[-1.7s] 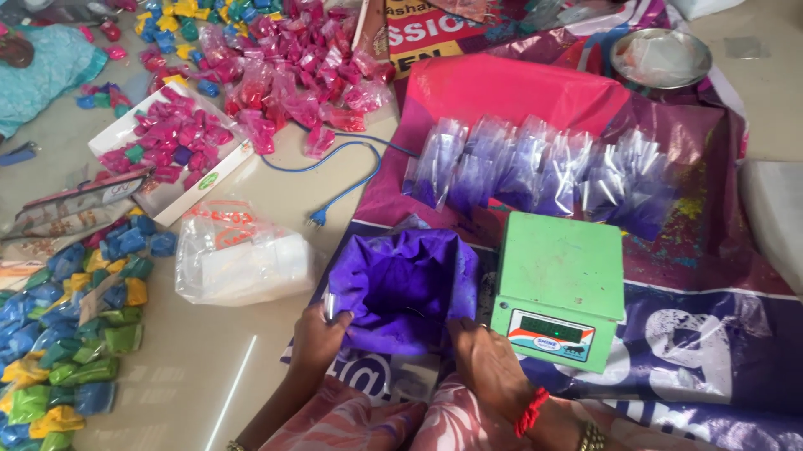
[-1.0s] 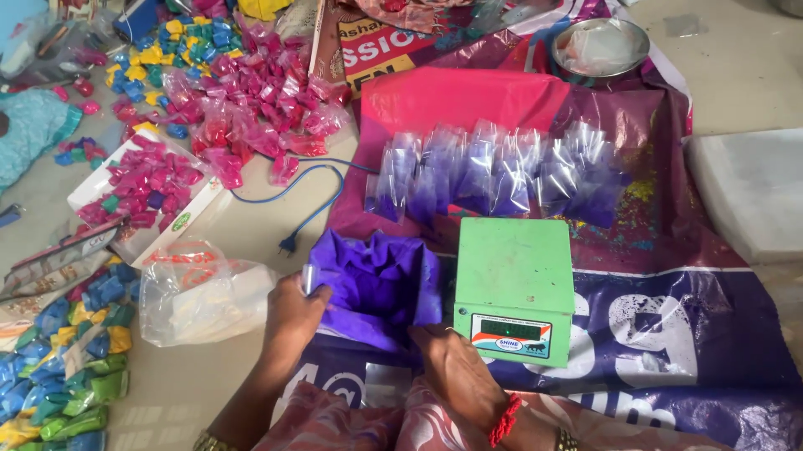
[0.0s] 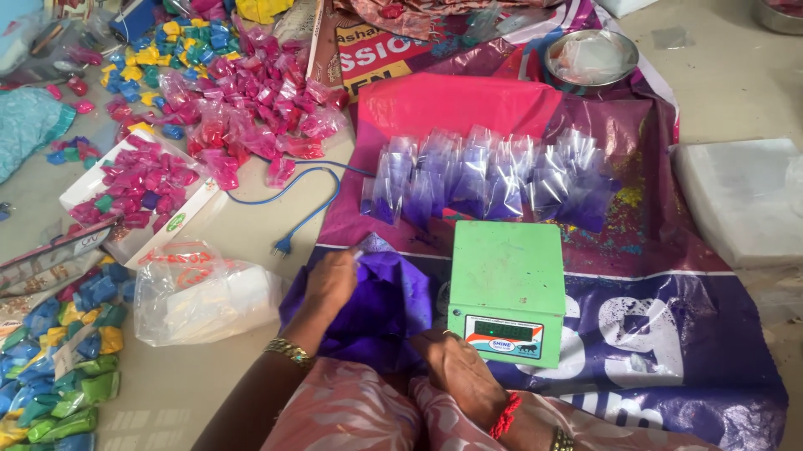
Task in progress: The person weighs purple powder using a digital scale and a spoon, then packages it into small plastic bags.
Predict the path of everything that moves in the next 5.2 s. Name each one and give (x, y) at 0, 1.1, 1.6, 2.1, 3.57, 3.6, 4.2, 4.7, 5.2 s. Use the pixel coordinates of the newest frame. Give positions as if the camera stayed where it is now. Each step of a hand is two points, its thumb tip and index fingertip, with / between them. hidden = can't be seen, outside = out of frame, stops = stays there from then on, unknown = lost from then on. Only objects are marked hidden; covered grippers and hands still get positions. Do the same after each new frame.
large bag of purple powder: (364, 309) (348, 319) (363, 314) (378, 308) (348, 324) (349, 323) (351, 323) (347, 319) (338, 310)
small clear plastic bag: (356, 256) (316, 252) (330, 249) (341, 247) hidden hidden (316, 308) (309, 304) (322, 348)
left hand: (352, 266)/(353, 252) (315, 264)/(309, 246) (323, 278)/(311, 256) (340, 261)/(342, 247) (309, 333)/(318, 303) (305, 330)/(315, 299) (324, 329)/(332, 311) (317, 322)/(316, 293) (335, 329)/(332, 324)
right hand: (423, 373)/(413, 342) (429, 356)/(407, 329) (431, 364)/(423, 326) (441, 346)/(426, 326) (437, 350)/(416, 323) (435, 354)/(414, 325) (421, 363)/(401, 338) (405, 316)/(394, 302) (392, 303)/(383, 296)

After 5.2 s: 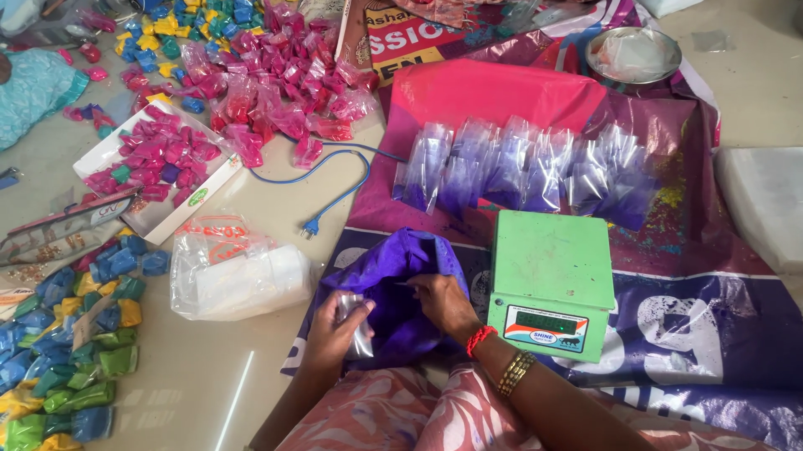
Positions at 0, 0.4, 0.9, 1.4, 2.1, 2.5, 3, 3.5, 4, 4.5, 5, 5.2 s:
small clear plastic bag: (355, 326) (361, 332) (412, 317) (426, 318) (441, 307) (443, 299) (445, 303) (438, 304) (439, 309) (429, 309) (436, 329) (443, 331)
metal spoon: (406, 284) (417, 307) hidden hidden hidden hidden hidden hidden hidden hidden (423, 296) (423, 296)
left hand: (369, 308)/(364, 303) (368, 315)/(362, 307) (427, 328)/(404, 296) (417, 305)/(405, 283) (423, 295)/(421, 290) (430, 300)/(428, 287) (428, 305)/(426, 285) (427, 309)/(421, 290) (438, 316)/(428, 293) (427, 315)/(421, 286) (431, 342)/(439, 307) (451, 359)/(440, 296)
right hand: (421, 287)/(412, 280) (432, 305)/(422, 298) (439, 322)/(423, 297) (447, 314)/(445, 299) (455, 305)/(451, 288) (462, 298)/(463, 286) (461, 298)/(463, 280) (456, 301)/(450, 275) (461, 304)/(457, 289) (452, 321)/(442, 303) (450, 340)/(441, 319) (446, 339)/(446, 324)

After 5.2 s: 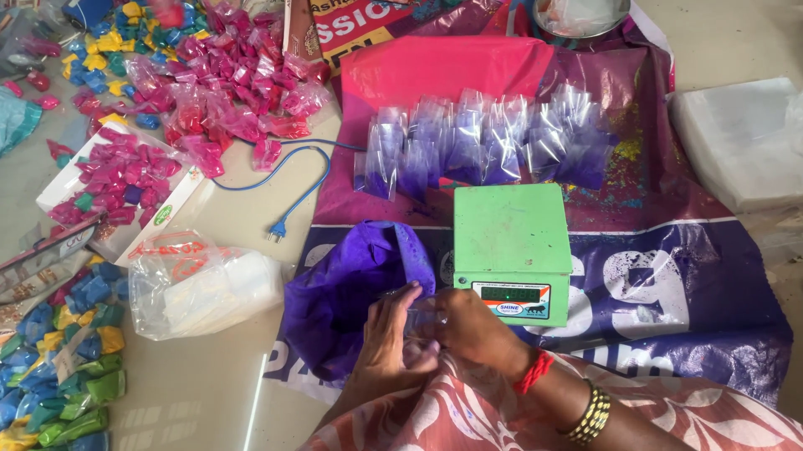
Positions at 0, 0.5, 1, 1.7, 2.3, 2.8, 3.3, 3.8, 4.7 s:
small clear plastic bag: (424, 322) (415, 343) (363, 321) (321, 325) (334, 324) (338, 320) (338, 321) (341, 318) (334, 309)
metal spoon: (390, 294) (390, 294) (390, 294) (398, 277) (392, 289) (382, 267) (376, 274) (380, 280) (375, 254)
left hand: (434, 349)/(416, 288) (430, 356)/(402, 311) (386, 325)/(357, 307) (342, 322)/(328, 309) (360, 332)/(337, 310) (365, 331)/(334, 300) (369, 328)/(332, 295) (370, 326)/(332, 292) (361, 315)/(333, 290)
right hand: (429, 329)/(428, 314) (406, 351)/(402, 352) (419, 297)/(412, 286) (414, 274)/(408, 268) (423, 279)/(416, 275) (426, 249)/(419, 246) (420, 250)/(413, 248) (422, 258)/(413, 254) (415, 262)/(404, 248)

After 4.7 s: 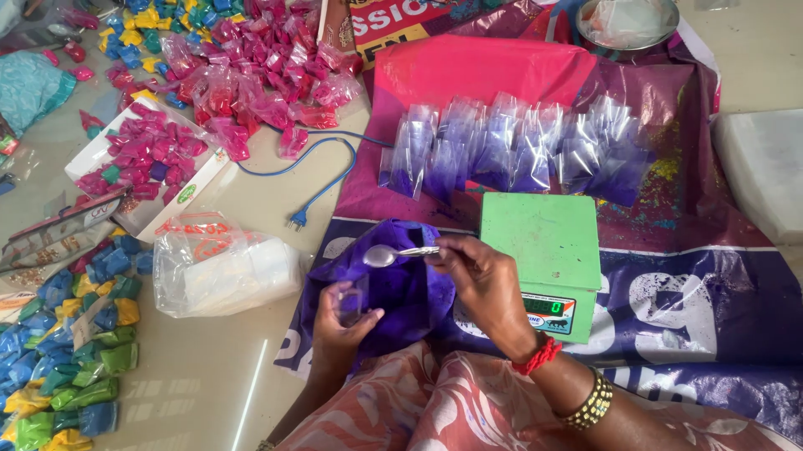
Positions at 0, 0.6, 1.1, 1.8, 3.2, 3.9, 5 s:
small clear plastic bag: (351, 303) (341, 304) (345, 307) (341, 304) (357, 306) (361, 299) (338, 282)
metal spoon: (406, 253) (422, 288) (422, 279) (421, 280) (414, 266) (395, 283) (424, 302)
left hand: (378, 311)/(351, 284) (368, 313)/(341, 286) (372, 317)/(342, 288) (368, 315)/(338, 286) (384, 319)/(355, 286) (389, 311)/(361, 276) (348, 297)/(351, 266)
right hand: (440, 264)/(430, 249) (435, 290)/(427, 279) (445, 280)/(436, 271) (452, 277)/(444, 273) (459, 255)/(445, 250) (422, 296)/(408, 275) (444, 291)/(434, 276)

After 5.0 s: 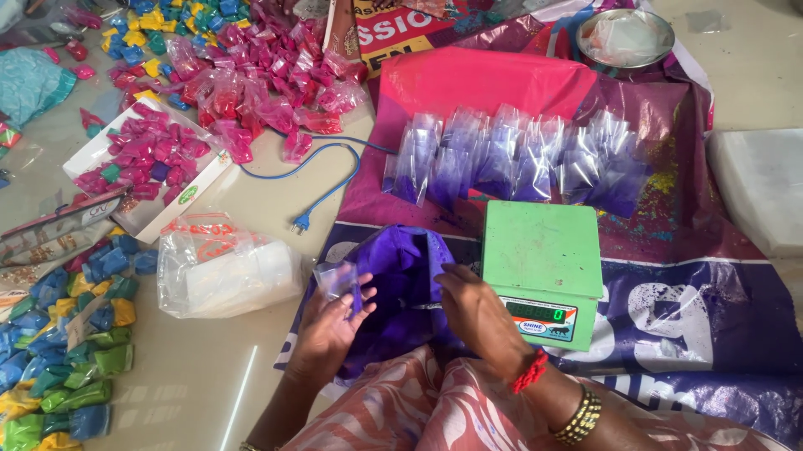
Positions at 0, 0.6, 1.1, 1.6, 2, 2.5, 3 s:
small clear plastic bag: (340, 286) (404, 312) (422, 289) (432, 289) (433, 298) (438, 298) (505, 235)
left hand: (350, 301)/(352, 269) (380, 300)/(417, 292) (391, 290)/(409, 288) (398, 286)/(408, 288) (401, 283)/(411, 292) (402, 277)/(410, 285) (420, 297)/(434, 297)
right hand: (445, 295)/(435, 280) (416, 311)/(403, 290) (433, 313)/(426, 283) (454, 313)/(443, 293) (450, 319)/(442, 301) (464, 320)/(454, 307) (511, 248)/(508, 241)

